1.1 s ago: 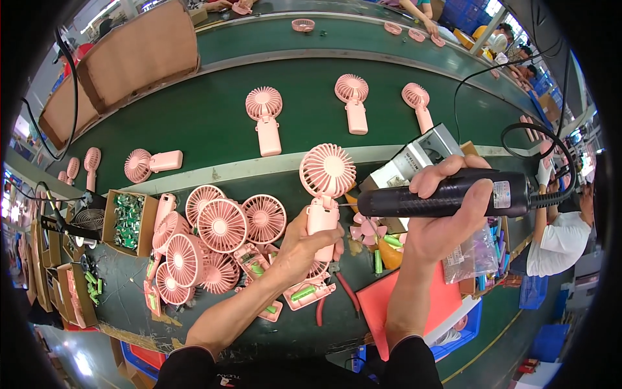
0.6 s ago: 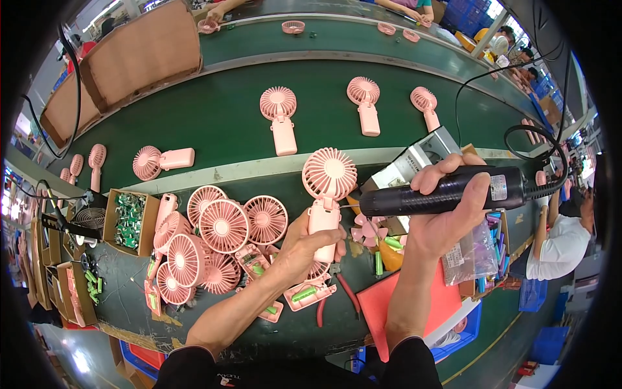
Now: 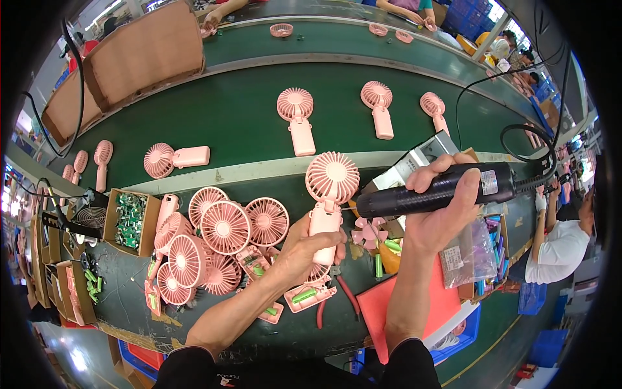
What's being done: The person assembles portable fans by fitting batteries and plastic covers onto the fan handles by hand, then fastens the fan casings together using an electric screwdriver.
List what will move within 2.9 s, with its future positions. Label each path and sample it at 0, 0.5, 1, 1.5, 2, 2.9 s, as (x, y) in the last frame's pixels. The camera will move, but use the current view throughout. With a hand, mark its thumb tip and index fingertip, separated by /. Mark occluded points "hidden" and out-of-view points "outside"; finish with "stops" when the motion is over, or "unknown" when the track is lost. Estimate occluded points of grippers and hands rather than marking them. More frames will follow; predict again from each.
black electric screwdriver: (434, 193) (432, 183) (433, 185) (441, 195) (446, 207) (443, 221)
right hand: (476, 172)/(457, 158) (480, 155)/(459, 149) (481, 157)/(460, 151) (494, 174)/(470, 157) (496, 196)/(474, 164) (454, 221)/(458, 173)

